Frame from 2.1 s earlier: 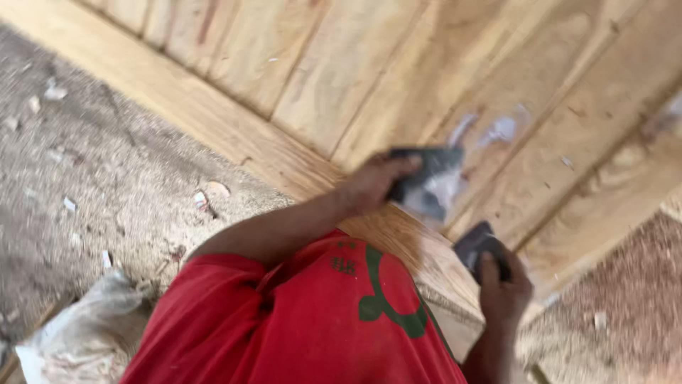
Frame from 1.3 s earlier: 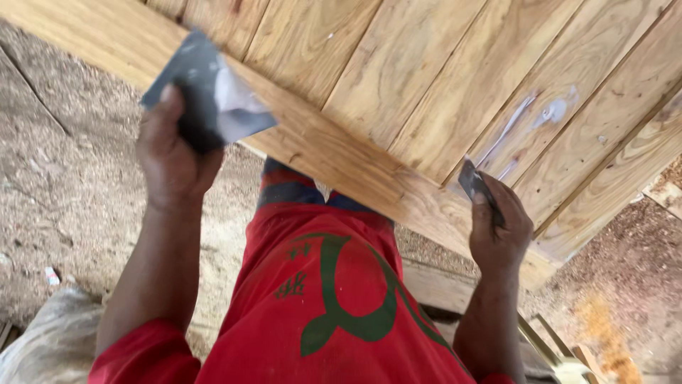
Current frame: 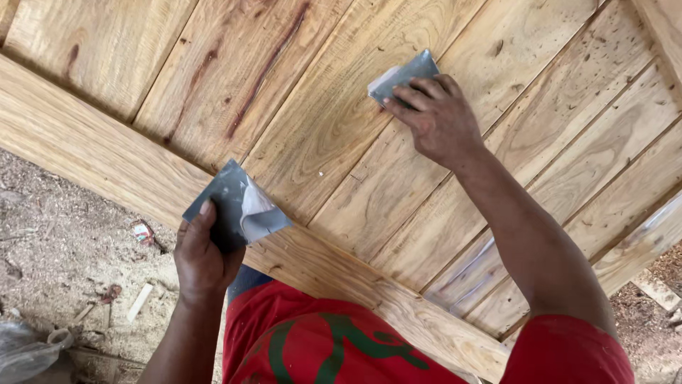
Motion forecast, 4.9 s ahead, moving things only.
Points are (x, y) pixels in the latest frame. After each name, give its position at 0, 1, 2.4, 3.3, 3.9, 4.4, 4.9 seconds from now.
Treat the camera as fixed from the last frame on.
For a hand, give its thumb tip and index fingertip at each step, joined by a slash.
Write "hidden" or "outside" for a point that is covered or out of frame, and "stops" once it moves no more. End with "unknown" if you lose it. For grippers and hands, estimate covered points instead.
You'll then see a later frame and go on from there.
wide metal putty scraper: (237, 208) (220, 221) (107, 101) (115, 189) (127, 195) (91, 179) (142, 173)
small metal putty scraper: (405, 80) (379, 106) (234, 120) (310, 63) (304, 31) (251, 149) (186, 151)
left hand: (208, 209)/(222, 200) (189, 216)/(204, 209) (75, 118)/(102, 105) (76, 186)/(95, 177) (92, 192)/(106, 183) (52, 178)/(64, 168) (112, 167)/(133, 156)
right hand: (412, 113)/(389, 101) (375, 120)/(371, 102) (251, 155)/(219, 141) (328, 83)/(291, 85) (313, 59)/(297, 29) (242, 172)/(229, 143) (200, 165)/(183, 130)

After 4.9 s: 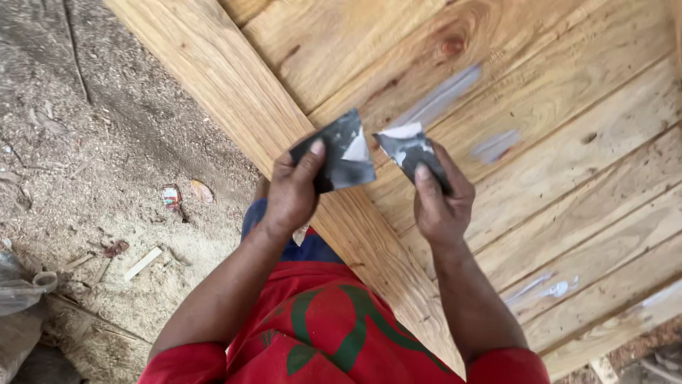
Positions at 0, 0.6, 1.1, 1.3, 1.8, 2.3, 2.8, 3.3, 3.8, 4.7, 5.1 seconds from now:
wide metal putty scraper: (337, 155) (303, 126) (257, 161) (256, 157) (261, 156) (290, 132) (245, 143) (252, 142) (253, 152) (254, 152) (247, 158)
small metal putty scraper: (412, 155) (361, 176) (409, 96) (386, 92) (362, 111) (330, 168) (355, 125) (362, 131) (371, 116) (354, 135) (355, 120)
left hand: (319, 144)/(332, 139) (274, 121)/(294, 108) (233, 153)/(247, 144) (231, 155)/(244, 148) (237, 155)/(249, 148) (269, 127)/(277, 116) (220, 143)/(231, 134) (226, 143)/(237, 137) (229, 148)/(239, 137) (228, 151)/(238, 142) (221, 158)/(232, 151)
right hand: (418, 167)/(421, 139) (381, 200)/(359, 176) (417, 114)/(393, 106) (400, 121)/(370, 107) (371, 126)/(363, 101) (339, 194)/(317, 177) (358, 163)/(339, 141) (358, 166)/(340, 143) (378, 146)/(354, 135) (352, 162)/(338, 143) (356, 154)/(339, 140)

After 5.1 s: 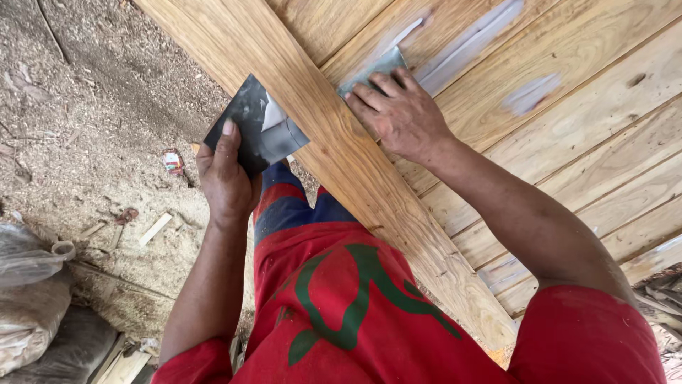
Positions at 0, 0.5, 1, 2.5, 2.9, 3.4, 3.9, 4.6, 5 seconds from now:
wide metal putty scraper: (256, 126) (257, 122) (248, 111) (276, 133) (295, 142) (301, 139) (361, 144) outside (339, 18)
small metal putty scraper: (372, 74) (377, 67) (356, 99) (407, 125) (386, 89) (412, 120) (416, 174) (347, 77) (394, 120)
left hand: (228, 129)/(239, 119) (230, 124)/(240, 120) (212, 108)/(223, 98) (246, 133)/(257, 121) (266, 140)/(277, 128) (273, 139)/(283, 132) (341, 135)/(351, 127) outside outside
right hand: (374, 113)/(353, 97) (396, 94)/(387, 68) (356, 101)/(344, 82) (397, 164)/(385, 147) (375, 120)/(360, 102) (406, 155)/(398, 145) (414, 180)/(416, 153) (337, 149)/(338, 104) (367, 147)/(384, 115)

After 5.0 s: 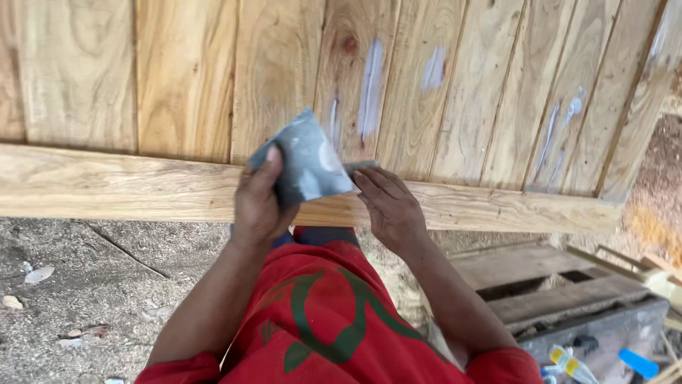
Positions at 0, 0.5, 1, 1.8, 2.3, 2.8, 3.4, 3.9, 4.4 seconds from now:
wide metal putty scraper: (303, 160) (255, 133) (253, 110) (326, 101) (306, 141) (56, 171) outside outside outside
small metal putty scraper: (360, 171) (343, 124) (378, 49) outside outside outside outside outside outside
left hand: (274, 148)/(292, 138) (229, 121)/(242, 115) (232, 104)/(244, 102) (308, 89)/(322, 93) (292, 130)/(308, 131) (22, 165)/(55, 154) outside outside outside
right hand: (359, 192)/(354, 173) (352, 127)/(344, 114) outside outside outside outside outside outside outside

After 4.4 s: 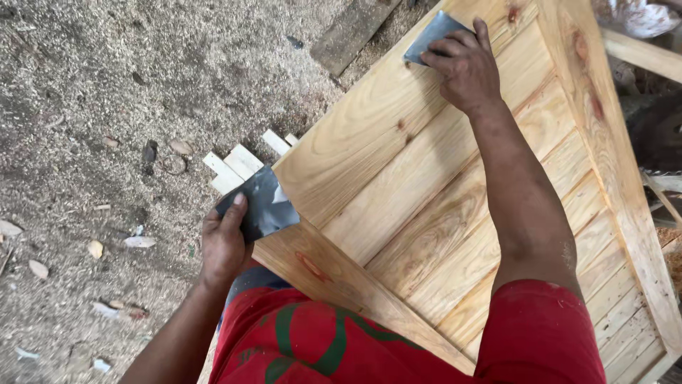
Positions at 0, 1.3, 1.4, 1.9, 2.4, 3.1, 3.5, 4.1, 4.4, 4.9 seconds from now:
wide metal putty scraper: (258, 204) (359, 149) (346, 155) (331, 103) (371, 56) (310, 116) (308, 122) (397, 151) (339, 130) (269, 92)
small metal putty scraper: (439, 41) (457, 51) (443, 45) (418, 80) (464, 57) (512, 31) (490, 78) (446, 175) (374, 188) (312, 239)
left hand: (240, 197)/(251, 197) (353, 146)/(356, 134) (339, 142)/(341, 130) (328, 99)/(334, 88) (357, 55)/(363, 43) (296, 110)/(300, 102) (294, 121)/(296, 111) (391, 142)/(397, 143) (341, 122)/(348, 130) (263, 70)/(274, 72)
right hand: (442, 63)/(426, 60) (463, 64)/(456, 46) (447, 50)/(441, 30) (419, 92)/(410, 75) (463, 114)/(456, 94) (524, 40)/(516, 32) (497, 37)/(492, 39) (433, 190)/(447, 170) (356, 214)/(361, 188) (300, 252)/(301, 230)

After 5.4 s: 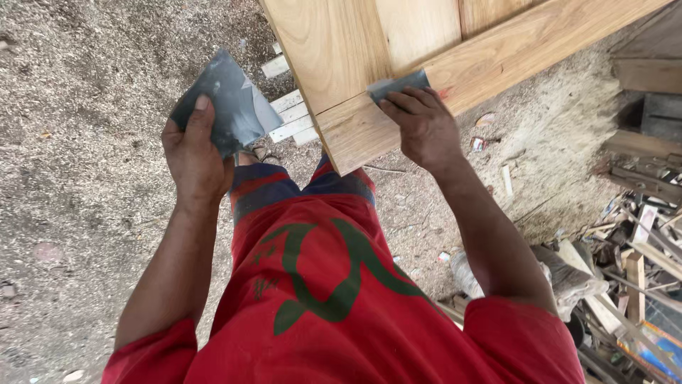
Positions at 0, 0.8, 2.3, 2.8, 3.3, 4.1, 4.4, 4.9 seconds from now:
wide metal putty scraper: (227, 105) (230, 119) (278, 149) (250, 119) (241, 143) (247, 146) (299, 156) (304, 160)
small metal putty scraper: (400, 89) (375, 115) (310, 126) (355, 147) (354, 149) (313, 141) (338, 173) (329, 175)
left hand: (204, 108)/(209, 98) (204, 120)/(211, 109) (268, 142)/(278, 124) (230, 118)/(239, 95) (224, 137)/(235, 124) (235, 150)/(245, 138) (287, 152)/(296, 146) (290, 149)/(297, 138)
right hand: (404, 118)/(384, 103) (368, 147)/(347, 125) (332, 155)/(306, 136) (357, 171)/(338, 156) (345, 185)/(337, 163) (311, 171)/(309, 151) (341, 188)/(336, 165) (346, 196)/(326, 179)

